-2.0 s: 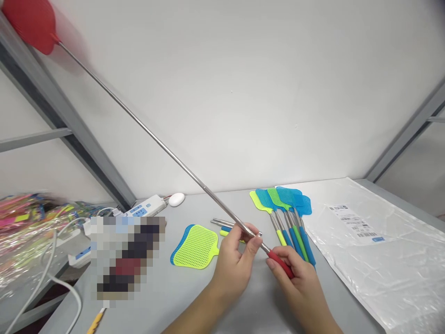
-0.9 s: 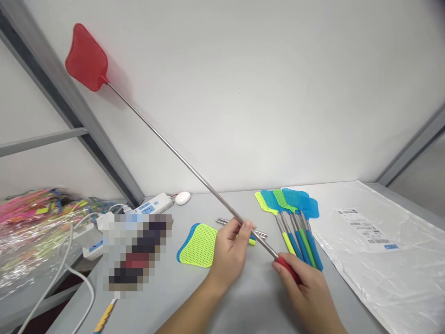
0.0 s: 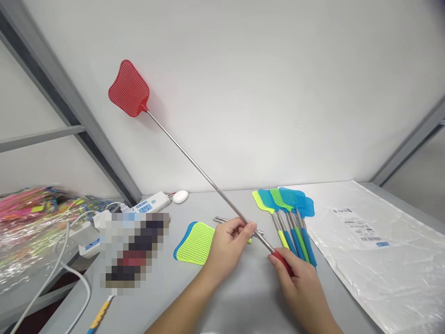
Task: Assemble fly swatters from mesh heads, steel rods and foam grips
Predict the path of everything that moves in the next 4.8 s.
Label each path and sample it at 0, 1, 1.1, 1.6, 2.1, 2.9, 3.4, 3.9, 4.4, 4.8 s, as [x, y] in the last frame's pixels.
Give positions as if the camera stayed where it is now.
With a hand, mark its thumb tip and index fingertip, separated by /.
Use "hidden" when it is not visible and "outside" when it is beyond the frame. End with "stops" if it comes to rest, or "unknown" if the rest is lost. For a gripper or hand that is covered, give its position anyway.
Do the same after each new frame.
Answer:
red telescopic fly swatter: [198, 168] [198, 181] [212, 170] [193, 189] [204, 208] [225, 213] [227, 215] [250, 227] stops
left hand: [256, 223]/[253, 237] [238, 213]/[242, 223] [257, 225]/[261, 235] [209, 202]/[225, 204] [194, 195]/[205, 203] [195, 197]/[215, 194] [206, 198]/[211, 211] [242, 216]/[248, 228] [246, 221]/[253, 233] [245, 220]/[251, 232]
right hand: [273, 257]/[273, 266] [268, 261]/[271, 270] [269, 259]/[271, 271] [267, 263]/[268, 266] [269, 264]/[271, 270] [268, 261]/[268, 269] [268, 261]/[269, 273] [273, 255]/[273, 264] [271, 255]/[272, 250] [272, 258]/[268, 263]

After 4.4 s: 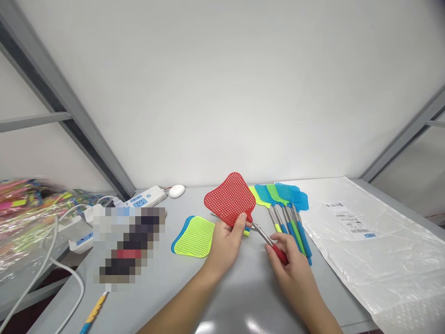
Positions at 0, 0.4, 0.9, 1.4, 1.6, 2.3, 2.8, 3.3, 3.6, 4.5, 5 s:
red telescopic fly swatter: [248, 218] [248, 218] [280, 199] [286, 204] [283, 205] [283, 205] [282, 216] stops
lime green foam grip: [246, 233] [246, 233] [246, 233] [246, 233] [246, 233] [246, 233] [246, 233] [246, 233] [238, 238] [254, 219] [253, 220]
telescopic steel rod: [238, 220] [238, 220] [238, 220] [238, 220] [238, 220] [238, 220] [238, 220] [238, 220] [229, 221] [286, 188] [283, 189]
left hand: [244, 214]/[251, 226] [244, 213]/[249, 225] [261, 231]/[259, 247] [264, 240]/[255, 255] [265, 241]/[256, 254] [265, 242]/[257, 255] [237, 216]/[231, 229] [227, 219]/[223, 229] [231, 238]/[235, 237] [251, 221]/[251, 229] [254, 222]/[255, 232]
right hand: [268, 247]/[269, 242] [269, 249]/[265, 254] [293, 238]/[292, 225] [297, 220]/[292, 216] [293, 219]/[289, 216] [290, 223]/[287, 221] [248, 239]/[245, 242] [236, 216]/[237, 219] [239, 220]/[238, 222] [279, 189]/[285, 186] [279, 189]/[283, 188]

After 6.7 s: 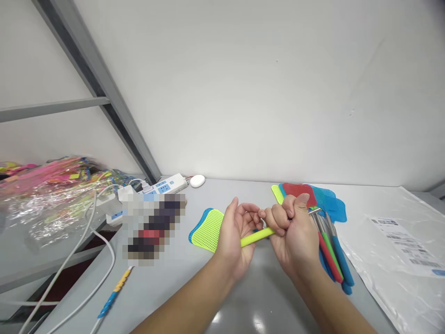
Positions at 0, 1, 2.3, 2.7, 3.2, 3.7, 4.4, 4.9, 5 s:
lime green mesh swatter head: [208, 231] [208, 231] [215, 244] [249, 225] [315, 187] [294, 189] [293, 189] [290, 187] [290, 187]
lime green foam grip: [257, 237] [281, 234] [231, 189] [236, 254] [250, 265] [243, 263] stops
telescopic steel rod: [289, 221] [319, 221] [193, 161] hidden [274, 237] [275, 234] [273, 239] [273, 243] [273, 243]
left hand: [237, 199]/[254, 211] [287, 246]/[293, 243] [227, 163]/[233, 171] [250, 232]/[247, 265] [263, 219]/[263, 257] [263, 219]/[270, 257] [264, 220]/[271, 262] stops
right hand: [312, 193]/[292, 217] [314, 185]/[312, 203] [222, 256]/[209, 249] unknown

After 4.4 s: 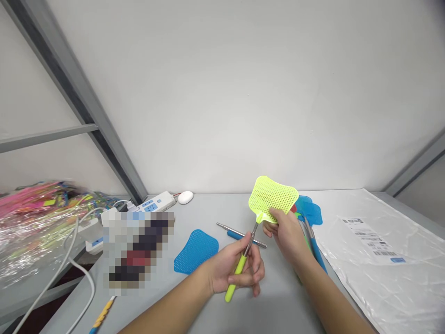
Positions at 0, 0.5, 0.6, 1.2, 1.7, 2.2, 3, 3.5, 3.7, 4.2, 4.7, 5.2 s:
lime green mesh swatter head: [273, 199] [270, 198] [270, 198] [268, 199] [271, 199] [270, 198] [266, 199] [275, 192] [272, 192] [282, 186] [284, 183] [316, 178]
lime green foam grip: [236, 278] [235, 279] [235, 279] [236, 283] [228, 283] [220, 284] [227, 281] [226, 286] [225, 285] [221, 284] [212, 298] [208, 281]
telescopic steel rod: [249, 244] [249, 247] [250, 247] [250, 245] [247, 246] [252, 227] [245, 239] [250, 238] [247, 240] [257, 228] [256, 228] [264, 227]
left hand: [249, 231]/[255, 269] [250, 232]/[256, 271] [250, 232]/[257, 269] [250, 229]/[254, 257] [253, 229]/[261, 246] [254, 226]/[256, 244] [251, 224]/[254, 239] [252, 226]/[256, 241] [251, 224]/[254, 241] [256, 229]/[257, 247] [254, 228]/[257, 248] [258, 234]/[249, 254]
right hand: [269, 207]/[276, 217] [268, 207]/[273, 217] [268, 207]/[274, 217] [267, 209]/[275, 220] [261, 209]/[266, 216] [258, 208]/[268, 222] [249, 215]/[256, 236] [259, 209]/[256, 217] [255, 212]/[253, 222] [265, 206]/[260, 215] [255, 215]/[252, 223] [284, 199]/[276, 213]

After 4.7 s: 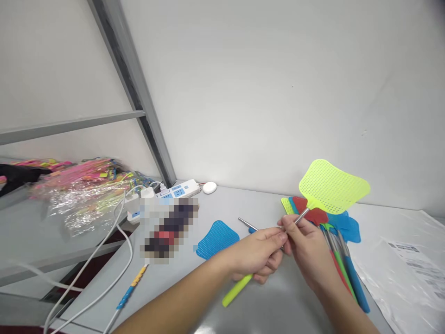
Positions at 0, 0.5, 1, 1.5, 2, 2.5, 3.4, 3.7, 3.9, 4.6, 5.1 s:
lime green mesh swatter head: [332, 187] [380, 186] [367, 174] outside outside outside outside outside outside hidden hidden
lime green foam grip: [237, 289] [234, 272] [233, 265] [230, 262] [231, 263] [220, 261] [218, 255] hidden hidden hidden [203, 283]
telescopic steel rod: [286, 230] [297, 231] [294, 219] [316, 222] [319, 202] [347, 214] [368, 206] [382, 211] [361, 208] [419, 280] outside
left hand: [286, 230]/[287, 251] [290, 237]/[277, 255] [282, 227]/[277, 250] [284, 236]/[268, 251] [284, 228]/[276, 247] [279, 240]/[263, 252] [274, 236]/[257, 247] [259, 230]/[241, 241] [256, 225]/[242, 239] [240, 273]/[229, 281] [204, 280]/[202, 277]
right hand: [288, 217]/[281, 224] [326, 205]/[312, 218] [284, 216]/[273, 231] [348, 200]/[330, 213] [293, 214]/[282, 226] [352, 204]/[337, 216] [343, 207]/[322, 217] [384, 204]/[355, 215] [345, 203]/[325, 209] [423, 271]/[389, 275] [385, 310]/[366, 304]

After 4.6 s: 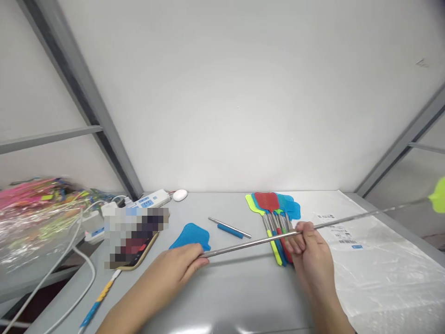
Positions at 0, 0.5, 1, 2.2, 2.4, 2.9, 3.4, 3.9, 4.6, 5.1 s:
lime green mesh swatter head: [439, 196] hidden hidden hidden hidden hidden hidden hidden [340, 251] [328, 256]
lime green foam grip: hidden [171, 276] [189, 282] [184, 283] [177, 283] [171, 280] [164, 281] [175, 285] stops
telescopic steel rod: [306, 229] [305, 262] [295, 262] [276, 258] [277, 254] [284, 256] [273, 262] [272, 269] [266, 266] [254, 270]
left hand: [204, 258]/[195, 269] [172, 273]/[170, 272] [179, 276]/[181, 287] [191, 280]/[186, 286] [183, 275]/[177, 288] [176, 270]/[172, 284] [171, 266]/[164, 287] [185, 276]/[176, 291] [178, 270]/[173, 285] [182, 271]/[174, 289]
right hand: [308, 223]/[297, 232] [296, 255]/[289, 256] [265, 260]/[260, 263] [225, 267]/[223, 272] [261, 252]/[252, 258] [277, 255]/[276, 255] [266, 262]/[267, 261] [224, 274]/[225, 277] [323, 239]/[327, 267] [304, 243]/[292, 271]

